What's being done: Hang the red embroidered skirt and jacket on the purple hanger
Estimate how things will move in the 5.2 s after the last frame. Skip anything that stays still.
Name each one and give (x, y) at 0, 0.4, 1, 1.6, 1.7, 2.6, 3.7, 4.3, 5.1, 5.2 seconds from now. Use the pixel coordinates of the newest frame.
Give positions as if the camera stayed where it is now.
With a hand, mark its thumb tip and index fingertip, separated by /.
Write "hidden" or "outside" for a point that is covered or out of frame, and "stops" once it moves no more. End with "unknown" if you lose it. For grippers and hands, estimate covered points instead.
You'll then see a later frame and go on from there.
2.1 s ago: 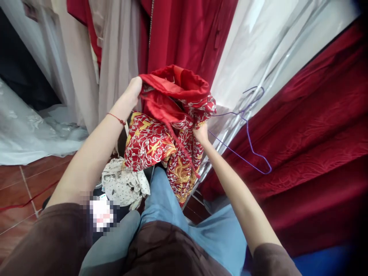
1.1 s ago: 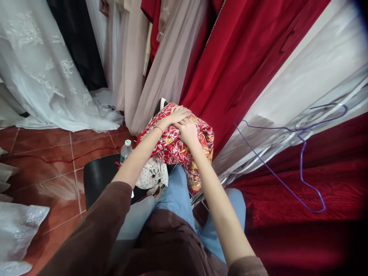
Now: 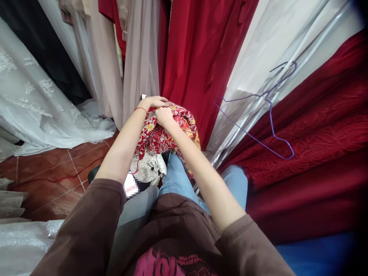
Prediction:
red embroidered skirt: (184, 130) (168, 113) (213, 127) (216, 167) (214, 167) (218, 174) (241, 165) (233, 164) (228, 163) (229, 160)
purple wire hanger: (260, 115) (260, 115) (260, 115) (260, 115) (260, 115) (260, 115) (245, 111) (241, 107) (244, 111) (247, 108)
left hand: (169, 106)/(170, 104) (164, 65)/(165, 80) (180, 82)/(183, 73) (226, 139)/(225, 137) (228, 141)/(226, 139) (224, 145)/(242, 126) (235, 147)/(243, 138) (217, 136)/(217, 131) (209, 120)/(205, 121) (215, 118)/(208, 120)
right hand: (157, 114)/(156, 114) (179, 84)/(178, 82) (260, 87)/(255, 88) (248, 175)/(241, 162) (236, 179)/(229, 163) (250, 191)/(254, 179) (310, 119)/(293, 125) (264, 123)/(260, 119) (278, 125)/(269, 122) (280, 126)/(271, 122)

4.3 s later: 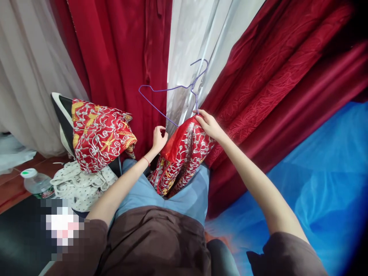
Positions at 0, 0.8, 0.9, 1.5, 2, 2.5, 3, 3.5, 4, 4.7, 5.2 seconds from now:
red embroidered skirt: (181, 157) (178, 157) (178, 154) (173, 154) (172, 151) (173, 148) (175, 148) (179, 152) (184, 153) stops
purple wire hanger: (178, 101) (183, 105) (184, 102) (176, 100) (175, 101) (177, 101) (183, 100) (190, 107) (197, 109) (194, 106) (195, 106)
left hand: (164, 132)/(164, 128) (155, 117)/(152, 118) (159, 115)/(154, 117) (133, 105)/(132, 107) (129, 98)/(130, 99) (132, 84)/(127, 83) (147, 84)/(145, 84) (157, 126)/(158, 129) (161, 132)/(163, 131) (151, 105)/(155, 104) (155, 105)/(156, 110)
right hand: (195, 115)/(193, 112) (205, 116)/(200, 114) (206, 116)/(201, 114) (202, 117)/(196, 114) (200, 117)/(194, 112) (204, 117)/(198, 111) (208, 118)/(208, 111) (214, 117)/(213, 111) (217, 133)/(233, 130) (208, 114)/(203, 116) (219, 112)/(223, 116)

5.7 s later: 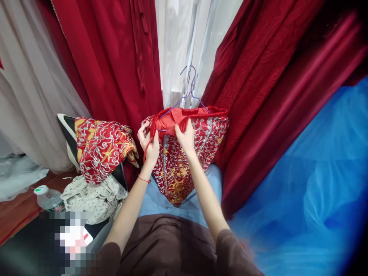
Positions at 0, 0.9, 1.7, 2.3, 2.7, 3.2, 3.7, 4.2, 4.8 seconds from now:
left hand: (156, 131)/(156, 128) (171, 140)/(166, 139) (159, 134)/(159, 139) (158, 158)/(158, 157) (162, 154)/(161, 154) (163, 155)/(164, 156) (162, 161)/(165, 159) (161, 163)/(163, 157) unknown
right hand: (175, 122)/(179, 119) (174, 142)/(171, 140) (163, 147)/(163, 150) (162, 147)/(164, 153) (163, 151)/(164, 156) (165, 146)/(163, 149) (166, 127)/(165, 132) (168, 120)/(168, 126) (157, 145)/(157, 149)

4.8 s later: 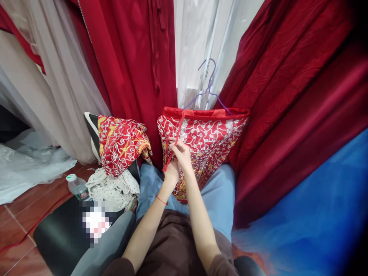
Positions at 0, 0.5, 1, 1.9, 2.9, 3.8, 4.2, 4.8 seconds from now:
right hand: (171, 143)/(170, 147) (186, 144)/(175, 148) (181, 160)/(176, 160) (177, 176)/(176, 181) (187, 125)/(185, 121) (180, 131)/(178, 130) (177, 137)/(172, 137) (185, 134)/(184, 132)

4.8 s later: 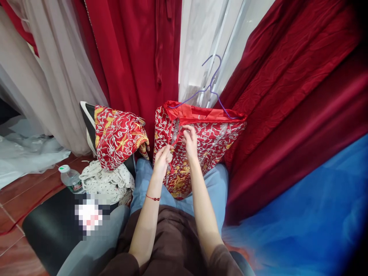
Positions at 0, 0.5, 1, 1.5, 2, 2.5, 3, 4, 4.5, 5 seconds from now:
left hand: (170, 145)/(172, 147) (165, 133)/(165, 130) (170, 126)/(165, 128) (177, 117)/(174, 119) (170, 114)/(169, 117) (168, 101)/(170, 108) (171, 98)/(171, 103) (175, 112)/(176, 114) (165, 106)/(163, 106) (170, 115)/(171, 101)
right hand: (185, 130)/(184, 128) (232, 138)/(235, 138) (214, 137)/(212, 136) (178, 120)/(176, 120) (184, 114)/(183, 117) (192, 111)/(191, 118) (189, 107)/(180, 111) (189, 115)/(188, 115) (196, 113)/(193, 111) (219, 122)/(220, 117)

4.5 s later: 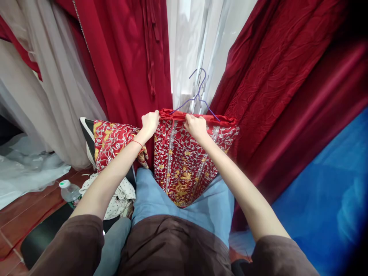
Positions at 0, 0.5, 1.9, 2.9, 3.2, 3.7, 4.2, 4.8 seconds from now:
red embroidered jacket: (117, 146) (117, 146) (117, 146) (117, 146) (117, 146) (117, 146) (117, 146) (105, 149)
left hand: (159, 116)/(157, 116) (165, 124)/(164, 111) (167, 116)/(163, 120) (168, 115)/(166, 118) (173, 122)/(168, 118) (168, 121)/(169, 123) (164, 121)/(162, 121) (139, 125)/(138, 130)
right hand: (189, 121)/(187, 119) (210, 127)/(211, 122) (171, 118)/(170, 118) (174, 120)/(171, 120) (183, 121)/(183, 117) (183, 125)/(183, 127) (190, 121)/(193, 122) (130, 159)/(124, 150)

